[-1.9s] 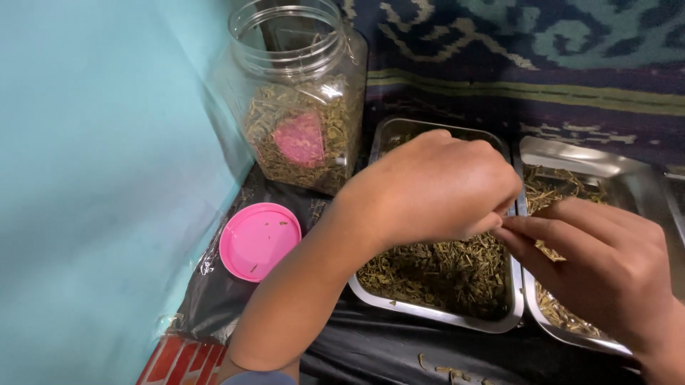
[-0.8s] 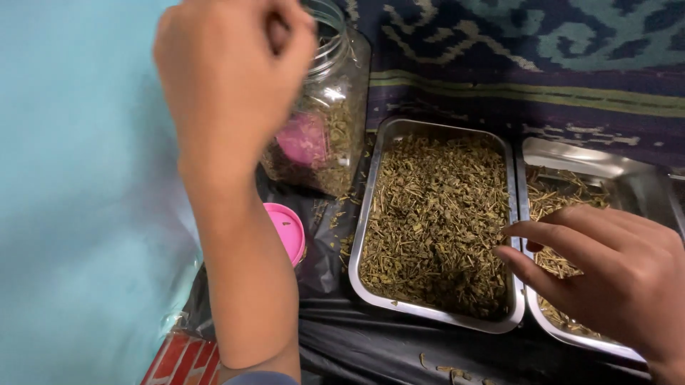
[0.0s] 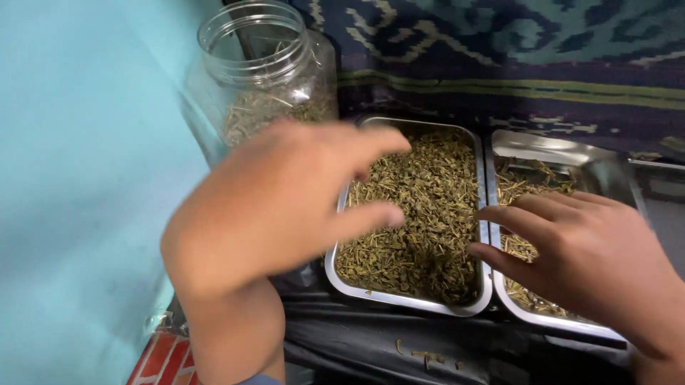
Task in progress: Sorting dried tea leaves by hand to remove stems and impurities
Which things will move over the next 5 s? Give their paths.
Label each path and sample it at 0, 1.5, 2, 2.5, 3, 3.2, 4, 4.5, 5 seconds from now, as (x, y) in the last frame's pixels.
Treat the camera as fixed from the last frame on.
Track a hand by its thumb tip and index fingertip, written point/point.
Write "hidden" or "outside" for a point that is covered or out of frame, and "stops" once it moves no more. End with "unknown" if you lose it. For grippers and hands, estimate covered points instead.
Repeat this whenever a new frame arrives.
dried tea sprig with leaf: hidden hidden hidden (466, 198) (489, 183) (475, 181) hidden hidden hidden
left hand: (397, 203)/(404, 139) (411, 171)/(407, 111) (425, 180)/(421, 116) (449, 198)/(433, 163) (455, 199)/(436, 164) (482, 193)/(446, 201) (509, 173)/(482, 198) (527, 214)/(502, 192) (518, 210)/(498, 197)
right hand: (474, 255)/(485, 221) (384, 263)/(371, 245) (413, 245)/(402, 229) (468, 201)/(449, 180) (482, 195)/(474, 170) (479, 206)/(485, 183) (521, 196)/(523, 180) (525, 204)/(520, 187) (523, 199)/(524, 189)

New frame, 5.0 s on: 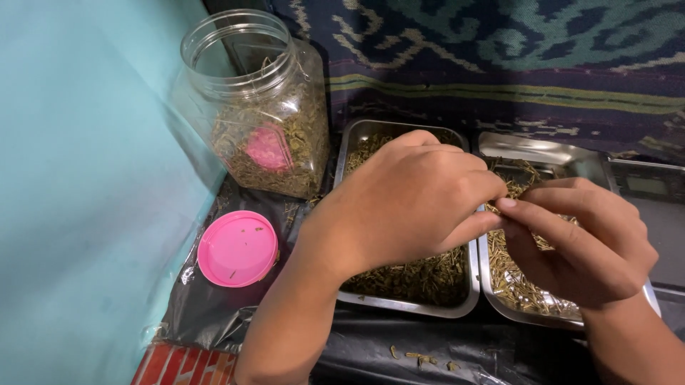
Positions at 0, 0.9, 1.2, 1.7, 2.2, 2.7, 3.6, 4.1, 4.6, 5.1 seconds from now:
dried tea sprig with leaf: hidden hidden hidden hidden hidden (501, 222) (505, 226) (505, 222) (510, 211) (493, 210)
left hand: (500, 224)/(481, 211) (494, 236)/(467, 218) (493, 238)/(463, 221) (493, 233)/(460, 221) (487, 230)/(457, 215) (494, 244)/(487, 217) (491, 244)/(487, 217) (492, 237)/(487, 214) (475, 214)/(466, 210) (458, 209)/(453, 203)
right hand: (504, 212)/(505, 203) (502, 230)/(493, 210) (502, 236)/(491, 211) (496, 234)/(489, 210) (499, 234)/(493, 209) (505, 228)/(510, 207) (506, 230)/(512, 216) (513, 235)/(518, 220) (533, 226)/(534, 208) (515, 219)/(516, 206)

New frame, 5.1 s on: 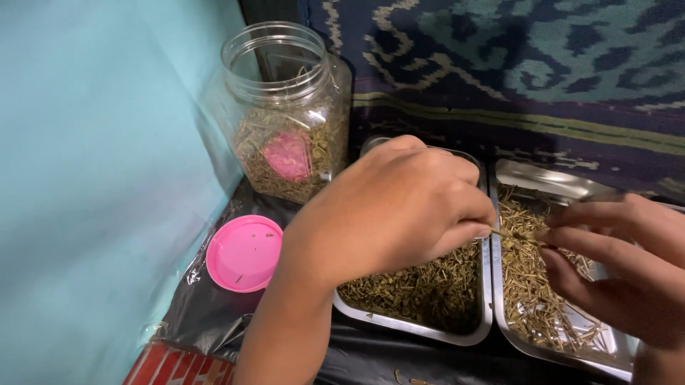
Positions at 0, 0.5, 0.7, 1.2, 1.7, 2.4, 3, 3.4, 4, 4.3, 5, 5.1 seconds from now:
dried tea sprig with leaf: (518, 236) (368, 45) (288, 22) hidden hidden hidden hidden hidden hidden hidden hidden hidden
thin dried tea stem: hidden hidden hidden hidden hidden hidden hidden hidden (484, 220) (491, 221) (479, 209) (473, 207)
left hand: (484, 232)/(478, 226) (356, 72)/(358, 75) (293, 45)/(279, 25) (600, 275)/(573, 207) (399, 351)/(397, 331) (496, 239)/(502, 173) (473, 222)/(477, 162) (471, 215)/(473, 170) (493, 239)/(473, 218) (495, 231)/(463, 224) (457, 196)/(447, 205) (461, 200)/(451, 204)
right hand: (539, 248)/(540, 235) (545, 252)/(547, 235) (540, 261)/(542, 242) (512, 279)/(524, 265) (510, 307)/(499, 255) (465, 297)/(453, 254) (433, 301)/(430, 272) (440, 268)/(443, 251) (481, 236)/(491, 215) (486, 230)/(493, 220) (483, 226)/(492, 215) (479, 230)/(491, 208)

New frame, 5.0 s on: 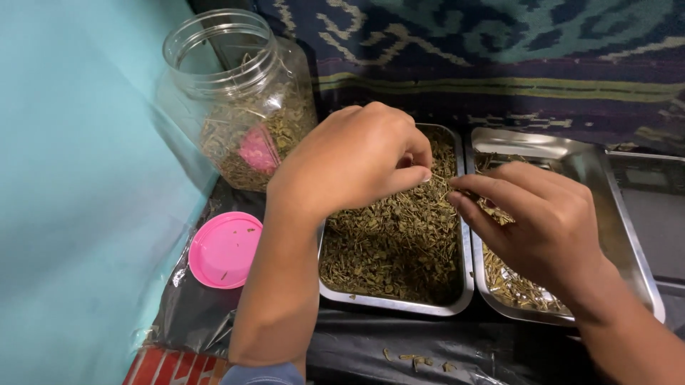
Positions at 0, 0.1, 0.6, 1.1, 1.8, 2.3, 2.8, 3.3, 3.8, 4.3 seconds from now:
thin dried tea stem: (441, 181) (436, 179) (446, 186) (471, 210) hidden hidden hidden hidden hidden hidden
left hand: (418, 170)/(411, 180) (423, 173)/(415, 178) (437, 190)/(437, 186) (464, 211)/(445, 216) (487, 205)/(455, 204) outside/(198, 11) outside (409, 176)/(410, 116) (410, 182)/(414, 117) (402, 178)/(401, 112)
right hand: (447, 197)/(455, 185) (444, 201)/(453, 179) (443, 198)/(457, 184) (456, 220)/(470, 204) (486, 205)/(496, 199) (478, 225)/(487, 213) (437, 251)/(446, 231) (392, 273)/(398, 256) (408, 259)/(409, 231) (443, 219)/(451, 194)

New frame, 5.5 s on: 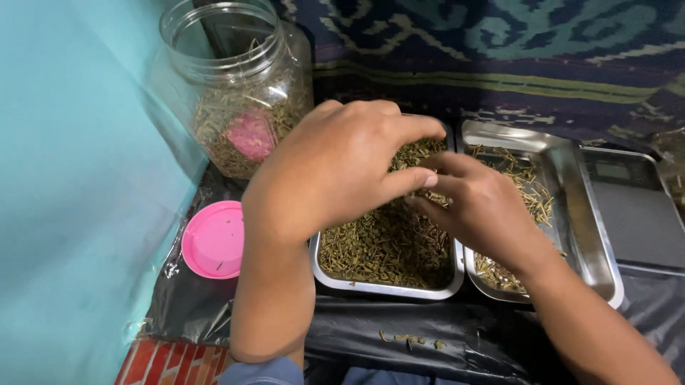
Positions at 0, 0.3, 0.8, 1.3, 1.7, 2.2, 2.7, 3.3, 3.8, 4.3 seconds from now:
small dried tea leaf piece: hidden (430, 166) (436, 166) (448, 164) (450, 168) (447, 175) hidden hidden hidden hidden
left hand: (427, 175)/(436, 132) (433, 179)/(421, 165) (424, 156)/(416, 163) (370, 33)/(361, 37) outside/(217, 19) (439, 169)/(424, 148) (414, 123)/(380, 146) (232, 9)/(211, 42) outside/(261, 63) (345, 27)/(312, 58)
right hand: (416, 200)/(422, 183) (431, 190)/(428, 168) (431, 185)/(421, 166) (442, 173)/(423, 164) (441, 178)/(430, 169) (440, 188)/(436, 177) (424, 203)/(418, 186) (395, 236)/(398, 212) (409, 241)/(386, 212) (419, 234)/(405, 210)

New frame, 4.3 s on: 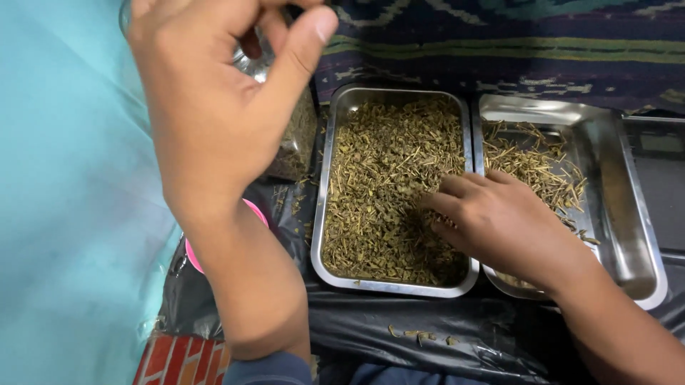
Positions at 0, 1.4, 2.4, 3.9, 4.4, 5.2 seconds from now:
left hand: (325, 7)/(288, 49) (391, 121)/(388, 77) (401, 135)/(392, 74) (396, 136)/(387, 70) stops
right hand: (433, 228)/(418, 201) (452, 208)/(453, 203) (551, 177)/(556, 139) (418, 200)/(394, 169) (390, 170)/(397, 128) (391, 189)/(393, 147)

